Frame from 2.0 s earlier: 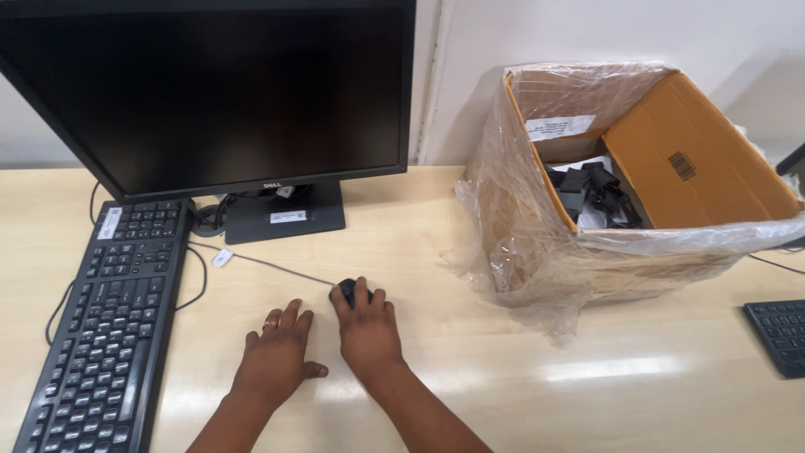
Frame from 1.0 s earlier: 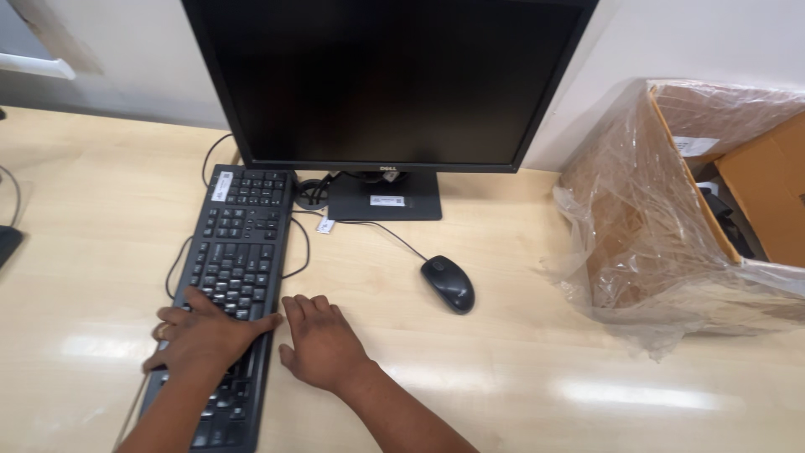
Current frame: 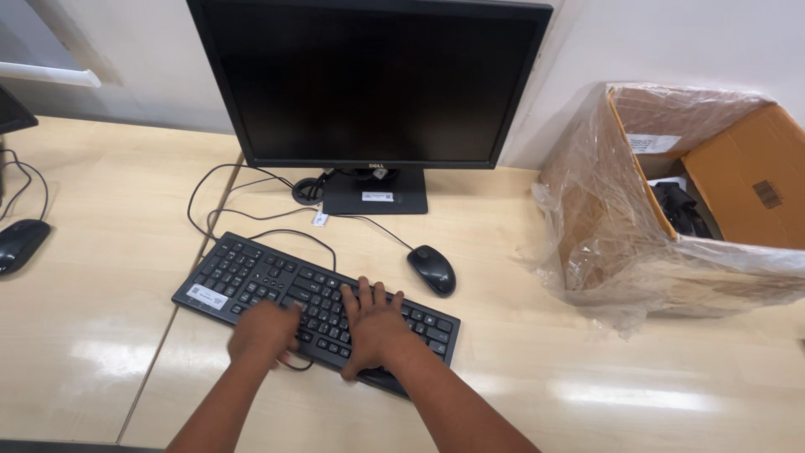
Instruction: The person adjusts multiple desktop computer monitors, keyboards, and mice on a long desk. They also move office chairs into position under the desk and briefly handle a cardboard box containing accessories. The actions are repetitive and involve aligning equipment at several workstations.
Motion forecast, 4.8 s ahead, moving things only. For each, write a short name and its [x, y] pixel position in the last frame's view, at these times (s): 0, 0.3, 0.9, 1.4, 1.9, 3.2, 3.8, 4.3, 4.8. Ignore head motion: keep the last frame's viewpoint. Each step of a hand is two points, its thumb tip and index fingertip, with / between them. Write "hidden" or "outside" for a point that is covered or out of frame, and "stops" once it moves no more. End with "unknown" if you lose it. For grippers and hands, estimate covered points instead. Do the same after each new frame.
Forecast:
black wired mouse: [431, 269] [431, 269] [431, 269] [431, 269] [431, 269] [431, 269] [431, 269] [450, 217] [483, 227]
black keyboard with white sticker: [314, 311] [321, 307] [316, 310] [325, 316] [340, 308] [305, 314] [325, 285] [326, 280] [317, 277]
left hand: [298, 308]/[283, 324] [263, 315]/[219, 317] [255, 313]/[272, 303] [272, 294]/[278, 291] [310, 256]/[298, 263] [354, 307]/[340, 279] [337, 341]/[340, 287] [356, 332]/[352, 258] [338, 331]/[364, 243]
right hand: [352, 384]/[349, 285] [356, 383]/[355, 284] [352, 377]/[362, 279] [323, 328]/[385, 285] [376, 284]/[355, 292] [331, 331]/[305, 327] [347, 324]/[343, 330] [425, 245]/[449, 214] [450, 232]/[471, 223]

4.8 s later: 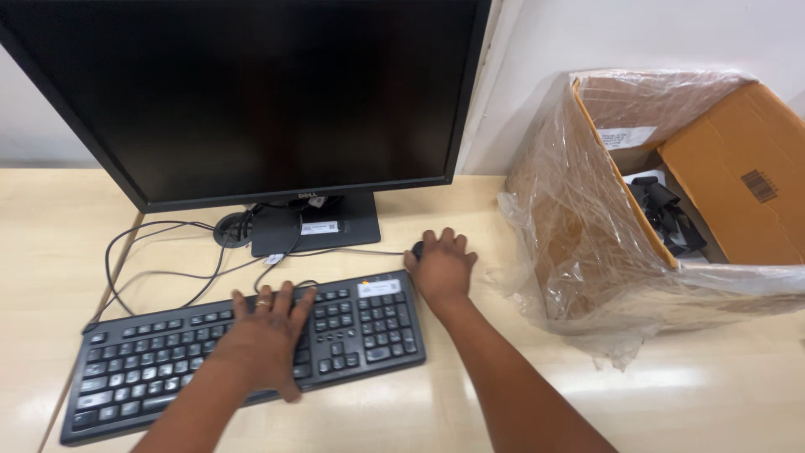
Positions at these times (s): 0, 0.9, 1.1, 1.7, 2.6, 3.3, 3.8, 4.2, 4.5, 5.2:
black wired mouse: [439, 257] [436, 282] [440, 290] [437, 306] [414, 349] stops
black keyboard with white sticker: [248, 350] [234, 352] [231, 346] [224, 348] [190, 398] stops
left hand: [287, 406]/[308, 291] [271, 405]/[290, 293] [265, 404]/[291, 290] [280, 409]/[274, 291] [174, 369]/[130, 315] outside outside unknown
right hand: [407, 258]/[429, 244] [411, 283]/[427, 258] [418, 291]/[429, 272] [384, 291]/[408, 256] [242, 360]/[290, 299] outside/[100, 398] outside outside unknown

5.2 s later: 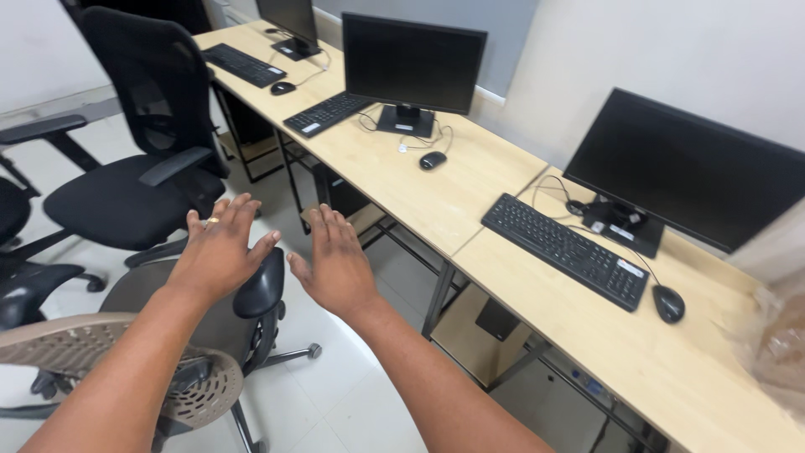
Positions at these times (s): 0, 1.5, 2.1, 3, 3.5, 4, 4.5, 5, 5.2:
beige mesh-back office chair: [163, 340] [126, 348] [134, 360] [197, 382] [262, 434] outside outside outside outside
left hand: [276, 237]/[254, 203] [78, 312]/[85, 310] [105, 357]/[84, 341] [130, 401]/[145, 386] outside outside outside outside outside
right hand: [293, 257]/[318, 210] [127, 339]/[139, 327] [147, 339]/[159, 333] [201, 423]/[216, 410] outside outside outside outside outside

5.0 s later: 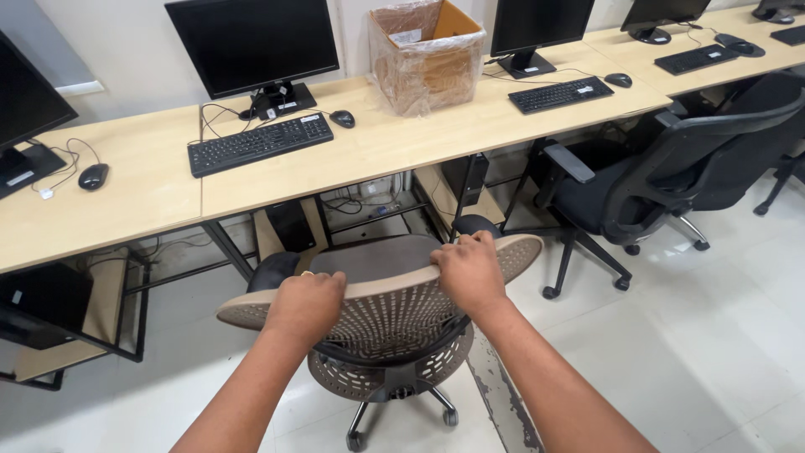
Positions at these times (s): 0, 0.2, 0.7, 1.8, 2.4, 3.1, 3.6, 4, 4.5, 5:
beige mesh-back office chair: [387, 315] [396, 301] [420, 281] [435, 254] stops
left hand: [330, 294]/[331, 293] [355, 274]/[355, 274] [447, 225]/[446, 224] [336, 205]/[319, 211] [116, 231]/[102, 211] outside outside outside outside outside
right hand: [446, 274]/[437, 266] [464, 250]/[454, 249] [518, 195]/[515, 186] [356, 223]/[363, 185] [124, 234]/[158, 192] outside/[18, 214] outside outside outside outside

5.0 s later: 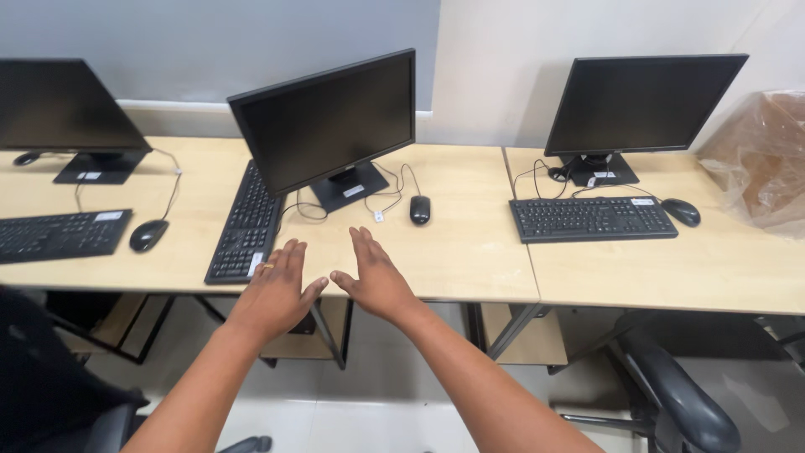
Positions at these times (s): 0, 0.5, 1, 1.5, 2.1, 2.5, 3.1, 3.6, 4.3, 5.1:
black Dell monitor: [331, 123] [331, 123] [331, 123] [338, 123] [324, 120] [328, 107] [336, 95] [340, 94] [341, 84] [341, 84]
black keyboard with white sticker: [249, 220] [249, 220] [249, 220] [249, 220] [249, 220] [249, 220] [249, 220] [249, 220] [271, 216] [328, 213]
left hand: [325, 280]/[299, 243] [346, 226]/[324, 197] [332, 213]/[311, 190] [322, 195]/[308, 173] [302, 196]/[290, 173] [315, 199]/[305, 169] [320, 189]/[318, 158] [320, 193]/[320, 161] [276, 239]/[253, 217] [303, 259]/[302, 265]
right hand: [334, 275]/[357, 227] [359, 214]/[381, 180] [356, 199]/[378, 169] [356, 183]/[380, 156] [381, 172]/[418, 153] [383, 171]/[427, 158] [390, 173]/[429, 152] [394, 177]/[430, 156] [297, 231]/[309, 201] [308, 258]/[342, 219]

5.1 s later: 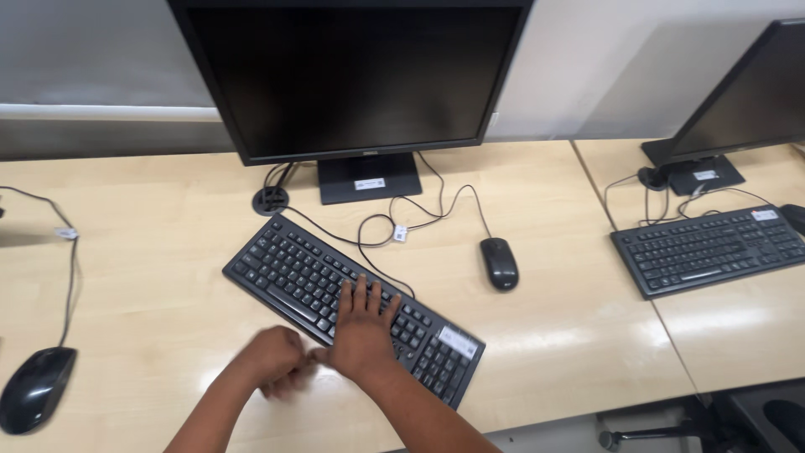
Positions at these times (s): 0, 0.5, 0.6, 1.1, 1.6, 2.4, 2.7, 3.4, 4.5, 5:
black keyboard with white sticker: [352, 308] [375, 309] [376, 311] [386, 316] [385, 303] [357, 289] [364, 290] [365, 291] [377, 297] [377, 297]
black wired mouse: [499, 263] [499, 263] [499, 263] [499, 263] [492, 216] [550, 254] [549, 258] [552, 266] stops
left hand: [305, 360]/[302, 360] [320, 333]/[350, 276] [324, 339]/[358, 279] [359, 376]/[361, 278] [357, 360]/[376, 265] [327, 347]/[345, 254] [333, 347]/[352, 252] [328, 370]/[318, 278] [299, 374]/[269, 302] [245, 403]/[188, 335]
right hand: [315, 360]/[354, 283] [398, 371]/[401, 279] [413, 371]/[403, 279] [429, 361]/[400, 277] [449, 250]/[457, 233] [508, 287]/[514, 263] [509, 291]/[515, 265] [434, 323]/[420, 284] [363, 344]/[351, 296] [302, 376]/[275, 307]

